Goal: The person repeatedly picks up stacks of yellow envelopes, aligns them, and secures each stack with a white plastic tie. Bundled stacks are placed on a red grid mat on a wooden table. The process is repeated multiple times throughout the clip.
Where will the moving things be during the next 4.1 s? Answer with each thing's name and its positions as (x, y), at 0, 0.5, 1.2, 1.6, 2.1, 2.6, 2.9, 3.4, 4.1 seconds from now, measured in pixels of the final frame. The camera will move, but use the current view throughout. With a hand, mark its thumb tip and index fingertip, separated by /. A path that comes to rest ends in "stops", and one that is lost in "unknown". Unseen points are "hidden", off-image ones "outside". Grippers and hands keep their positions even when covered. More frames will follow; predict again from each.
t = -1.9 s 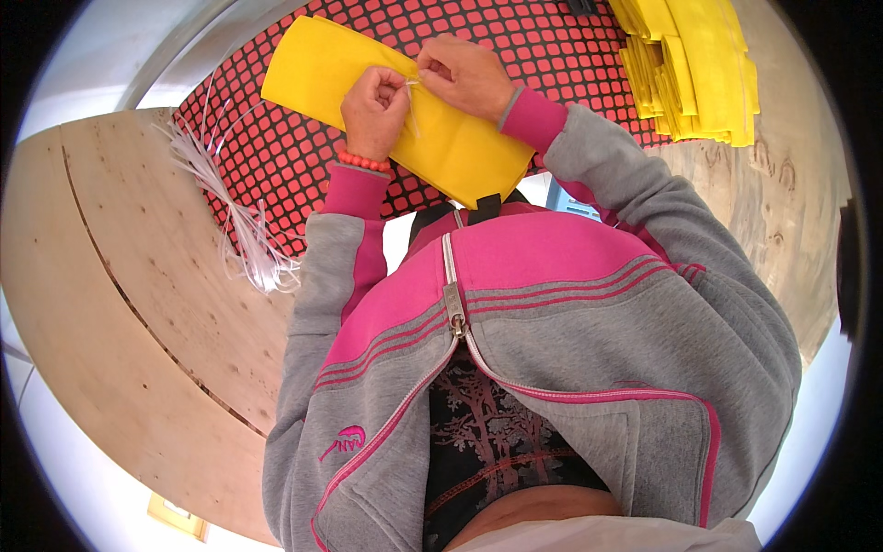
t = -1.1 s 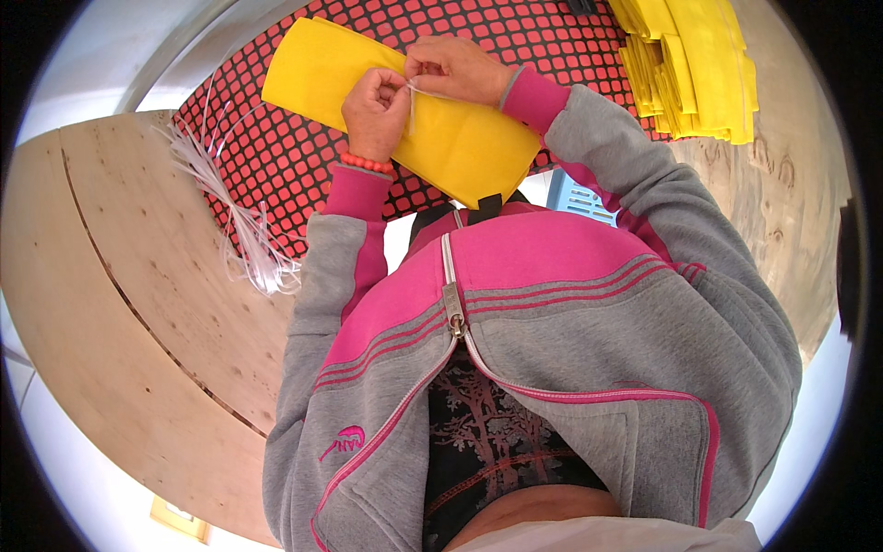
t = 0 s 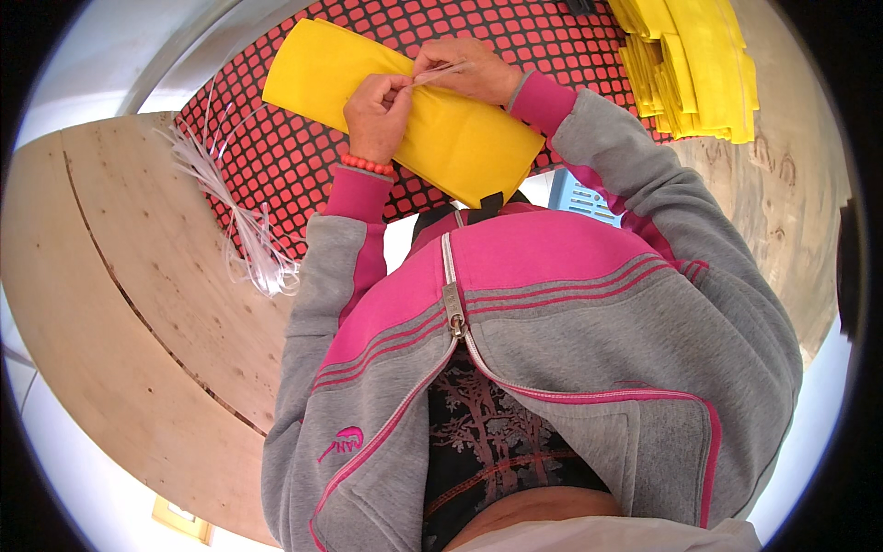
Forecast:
white plastic tie: (419, 80) (410, 78) (416, 74) (412, 69) (405, 75) (405, 74) (395, 82) (414, 83) (417, 86)
right hand: (422, 81)/(421, 75) (413, 75)/(413, 74) (413, 55)/(412, 64) (416, 54)/(417, 61) (414, 77)/(414, 71) (412, 73)/(412, 71) (408, 80)/(404, 76) (422, 78)/(417, 72) (435, 83)/(432, 78)

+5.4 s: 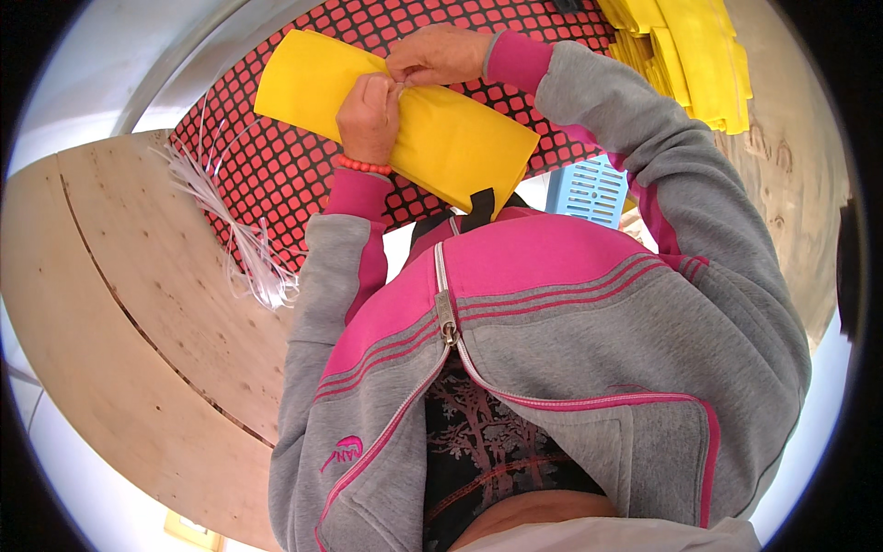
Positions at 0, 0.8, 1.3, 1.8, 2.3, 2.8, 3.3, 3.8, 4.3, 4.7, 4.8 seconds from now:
thick bundle of yellow envelopes: (396, 119) (398, 119) (388, 120) (364, 114) (300, 190) (303, 188) (298, 191) (252, 165) (275, 146) (287, 156) (261, 168)
white plastic tie: (400, 86) (408, 87) (387, 122) (367, 109) (297, 183) (298, 178) (292, 179) (241, 150) (262, 131) (281, 145) (253, 158)
bunch of white plastic ties: (229, 221) (229, 221) (229, 221) (229, 221) (229, 221) (229, 221) (229, 221) (229, 221) (207, 199) (192, 207) (242, 265)
left hand: (398, 85)/(390, 88) (400, 101)/(389, 104) (376, 157)/(381, 153) (350, 124)/(357, 111) (274, 228)/(313, 206) (322, 246)/(321, 225) (351, 256)/(330, 227) (246, 240)/(260, 216) (241, 163)/(244, 156) (212, 178)/(204, 167) (245, 199)/(240, 187)
right hand: (410, 81)/(407, 75) (420, 76)/(423, 70) (388, 94)/(416, 85) (364, 84)/(374, 72) (318, 177)/(344, 164) (336, 166)/(352, 170) (324, 189)/(325, 181) (269, 163)/(272, 160) (313, 141)/(310, 138) (323, 157)/(322, 150) (295, 167)/(294, 159)

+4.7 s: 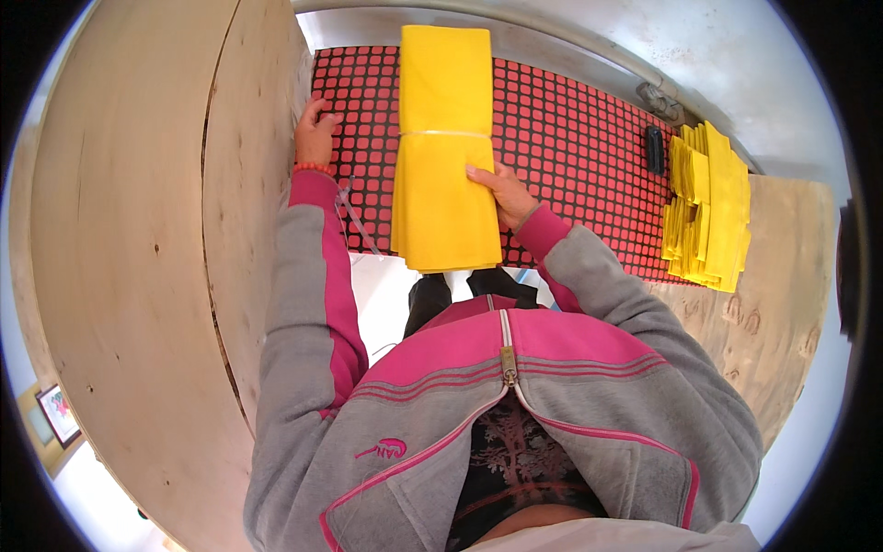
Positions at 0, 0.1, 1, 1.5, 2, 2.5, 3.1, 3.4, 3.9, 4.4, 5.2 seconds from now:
thick bundle of yellow envelopes: (446, 144) (424, 135) (378, 143) stops
white plastic tie: (446, 132) (421, 122) (380, 138) stops
bunch of white plastic ties: (309, 117) (329, 205) stops
thin stack of yellow envelopes: hidden hidden (724, 205) (724, 205) (724, 205) (715, 204) (711, 211) (676, 213) (542, 173) (543, 168) (531, 145)
yellow envelope stack with pink stripe: hidden hidden hidden hidden (744, 229) (744, 229) (744, 229) (744, 229) (744, 229) (744, 229) (723, 218)
left hand: (328, 115)/(327, 100) (343, 155)/(343, 143) (334, 213)/(332, 201) (466, 234)/(466, 215) (560, 236)/(559, 225) (685, 212)/(679, 209) (695, 212)/(692, 219) (657, 233)/(656, 227) (537, 215)/(537, 204) (536, 210)/(536, 201) (535, 199)/(527, 191)
right hand: (469, 167)/(459, 162) (448, 157)/(436, 152) (426, 163)/(425, 175) (569, 233)/(565, 230) (720, 234)/(726, 239) (709, 233)/(712, 239) (711, 229)/(702, 232) (693, 201)/(680, 191) (562, 148)/(553, 143) (593, 181)/(589, 182) (730, 227)/(734, 232)

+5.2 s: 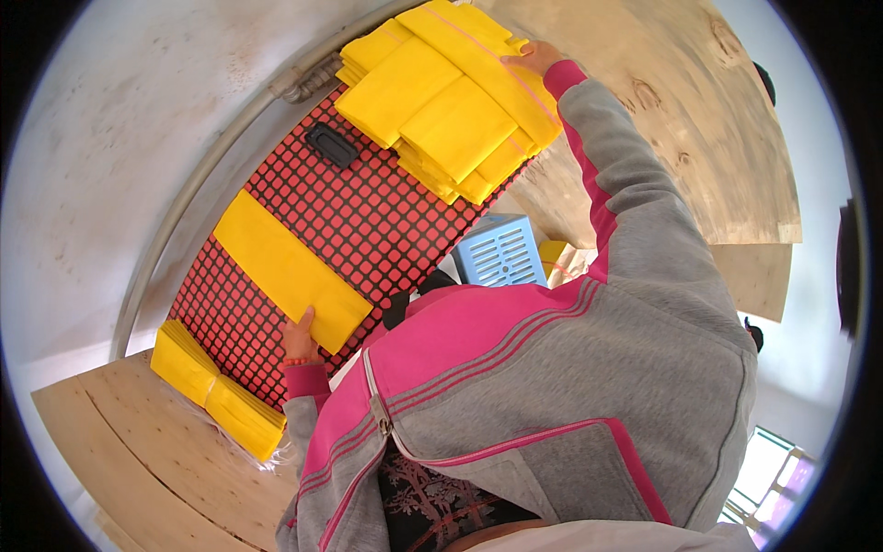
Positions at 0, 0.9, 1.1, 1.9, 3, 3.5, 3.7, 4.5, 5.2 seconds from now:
yellow envelope stack with pink stripe: (490, 62) (478, 103) (438, 148) (294, 255) (295, 265) (306, 273) (306, 274) (297, 270) (286, 263)
left hand: (307, 307)/(306, 298) (356, 224)/(369, 220) (407, 199)/(429, 194) (334, 310)/(332, 292) (333, 333)/(336, 324) (342, 342)/(352, 333) (342, 344)/(352, 334) (341, 331)/(326, 313) (334, 326)/(323, 311)
right hand: (504, 61)/(522, 53) (489, 85)/(477, 96) (458, 135)/(445, 136) (266, 217)/(268, 213) (274, 230)/(277, 224) (275, 231)/(274, 229) (273, 234)/(271, 231) (281, 225)/(287, 206) (520, 120)/(519, 121)

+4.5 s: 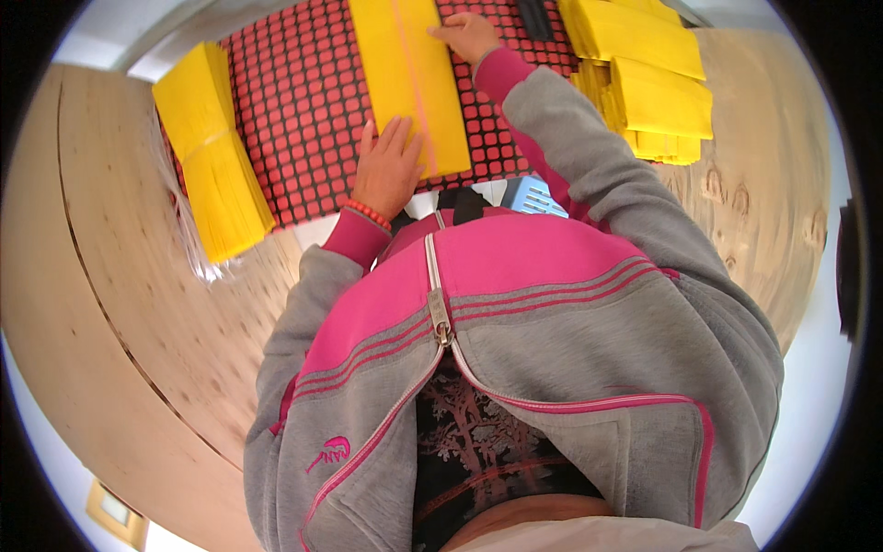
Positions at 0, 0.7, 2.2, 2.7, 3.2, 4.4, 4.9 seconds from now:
thin stack of yellow envelopes: (661, 99) (661, 99) (521, 54) (420, 74) (422, 72) (423, 89) (422, 90)
left hand: (416, 165)/(418, 136) (405, 157)/(406, 135) (494, 122)/(499, 112) (414, 144)/(419, 133) (413, 142)/(416, 136) (396, 181)/(405, 180) (403, 188)/(410, 197)
right hand: (429, 32)/(441, 24) (671, 133)/(667, 132) (567, 37)/(555, 23) (430, 43)/(420, 40) (430, 45)/(423, 40) (431, 48)/(426, 49) (433, 46)/(433, 48)

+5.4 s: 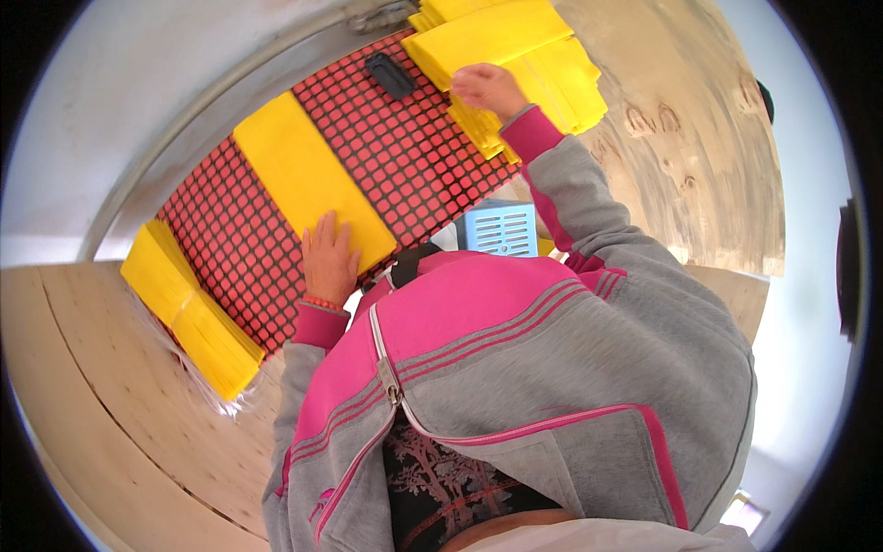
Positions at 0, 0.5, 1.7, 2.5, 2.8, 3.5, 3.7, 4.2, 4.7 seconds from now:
thin stack of yellow envelopes: (486, 37) (483, 44) (332, 144) (318, 185) (323, 187) (332, 196) (337, 190) (314, 187) (314, 186)
left hand: (352, 252)/(344, 225) (352, 253)/(344, 226) (356, 221)/(359, 206) (348, 249)/(351, 239) (354, 273)/(361, 262) (359, 277)/(371, 275) (354, 291)/(362, 290) (352, 257)/(339, 238) (347, 247)/(329, 219)
right hand: (456, 78)/(452, 77) (525, 39)/(525, 42) (345, 105)/(333, 105) (318, 150)/(310, 151) (324, 148)/(318, 151) (326, 147)/(323, 151) (326, 148)/(330, 150) (338, 160)/(352, 149) (528, 79)/(536, 75)

